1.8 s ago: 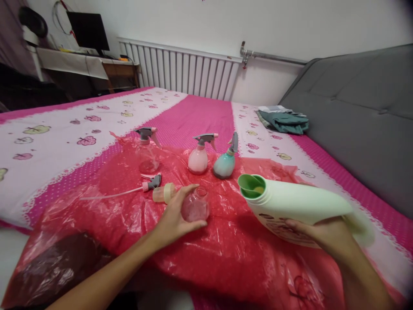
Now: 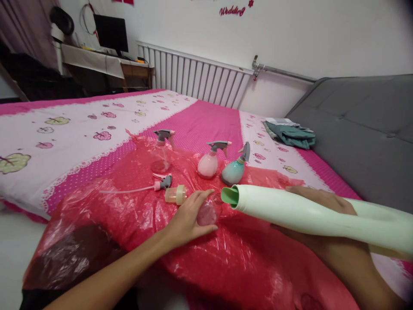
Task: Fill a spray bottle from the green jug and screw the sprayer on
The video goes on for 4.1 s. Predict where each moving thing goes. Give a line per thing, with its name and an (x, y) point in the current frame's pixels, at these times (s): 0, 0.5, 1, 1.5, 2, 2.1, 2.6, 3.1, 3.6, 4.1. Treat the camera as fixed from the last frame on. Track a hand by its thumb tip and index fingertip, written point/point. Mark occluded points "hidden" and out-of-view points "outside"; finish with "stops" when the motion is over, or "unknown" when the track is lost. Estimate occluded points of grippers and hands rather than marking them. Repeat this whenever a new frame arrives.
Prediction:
right hand: (278, 212)/(284, 193) (281, 210)/(286, 191) (284, 211)/(288, 191) (282, 214)/(288, 190) (282, 215)/(288, 191) (282, 213)/(288, 191) (282, 212)/(288, 189) (284, 209)/(288, 190) (284, 208)/(289, 189) (287, 208)/(288, 190)

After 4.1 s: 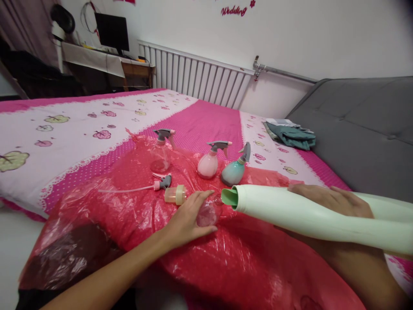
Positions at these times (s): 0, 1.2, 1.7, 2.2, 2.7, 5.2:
pale green jug: (313, 219) hidden (306, 233) (311, 242) hidden (306, 238)
clear pink round bottle: (207, 213) (205, 211) (203, 204) (201, 209) stops
translucent green jug cap: (175, 195) (175, 195) (175, 195) (175, 195) (175, 195) (337, 177)
left hand: (215, 227)/(216, 193) (215, 226)/(210, 191) (212, 219)/(206, 185) (192, 180)/(190, 165) (171, 186)/(175, 179) (412, 195)/(366, 170)

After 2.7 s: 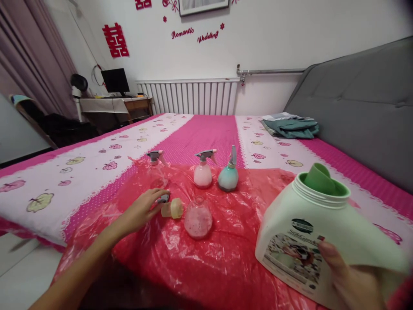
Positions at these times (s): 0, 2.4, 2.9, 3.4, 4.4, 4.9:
pale green jug: hidden (299, 235) (297, 236) (303, 239) (376, 189) (288, 176)
translucent green jug cap: (172, 209) (274, 170) (276, 176) (281, 175) outside (297, 135)
left hand: (166, 202)/(171, 195) (335, 176)/(302, 159) (335, 199)/(285, 180) (344, 189)/(308, 176) (177, 203)/(177, 189) (154, 197)/(155, 191)

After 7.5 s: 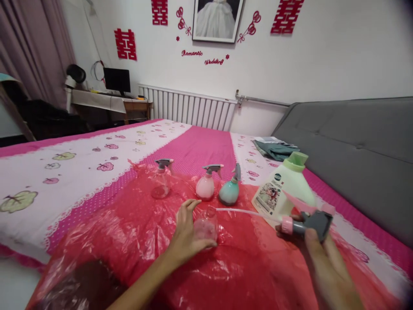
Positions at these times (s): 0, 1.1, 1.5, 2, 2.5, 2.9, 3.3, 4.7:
clear pink round bottle: (205, 227) (224, 244) (229, 244) (228, 244) (227, 246) stops
grey and pink sprayer head with tube: (311, 225) (277, 229) (267, 230) (267, 234) (268, 233) (270, 236) (269, 239) (262, 236)
left hand: (212, 239)/(201, 204) (221, 258)/(227, 222) (232, 265)/(233, 227) (229, 264)/(230, 225) (229, 268)/(229, 228) (228, 271)/(225, 227) (228, 272)/(226, 228) (226, 268)/(226, 224)

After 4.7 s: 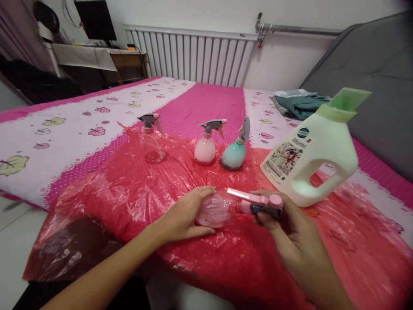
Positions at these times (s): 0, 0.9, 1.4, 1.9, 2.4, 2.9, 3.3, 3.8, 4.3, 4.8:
left hand: (217, 232)/(218, 190) (216, 232)/(217, 191) (216, 232)/(218, 191) (218, 234)/(219, 193) (217, 233)/(218, 192) (217, 233)/(217, 192) (217, 233)/(218, 191) (216, 229)/(211, 186) (217, 236)/(215, 188) (214, 229)/(215, 192)
right hand: (260, 206)/(256, 210) (260, 206)/(259, 210) (260, 207)/(258, 211) (259, 206)/(257, 210) (260, 205)/(260, 213) (261, 206)/(258, 208) (261, 205)/(259, 209) (263, 210)/(256, 206) (261, 203)/(259, 199) (252, 208)/(248, 204)

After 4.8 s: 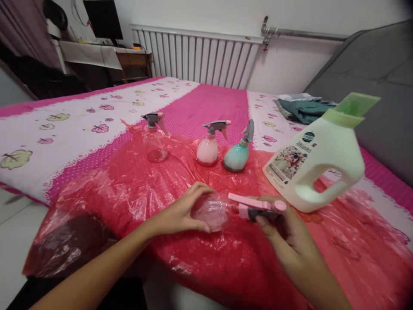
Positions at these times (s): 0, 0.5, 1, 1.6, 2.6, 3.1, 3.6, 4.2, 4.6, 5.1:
grey and pink sprayer head with tube: (262, 210) (257, 210) (265, 212) (273, 212) (268, 210) (283, 206) (280, 204) (279, 219) (279, 210) (275, 218)
left hand: (214, 232)/(216, 193) (215, 231)/(214, 196) (214, 226)/(215, 190) (215, 240)/(221, 195) stops
right hand: (254, 211)/(250, 207) (252, 210)/(245, 206) (263, 212)/(255, 211) (270, 213)/(265, 209) (266, 209)/(264, 210) (276, 206)/(272, 207) (276, 204)/(270, 206) (281, 222)/(270, 213) (273, 210)/(269, 207) (270, 218)/(266, 217)

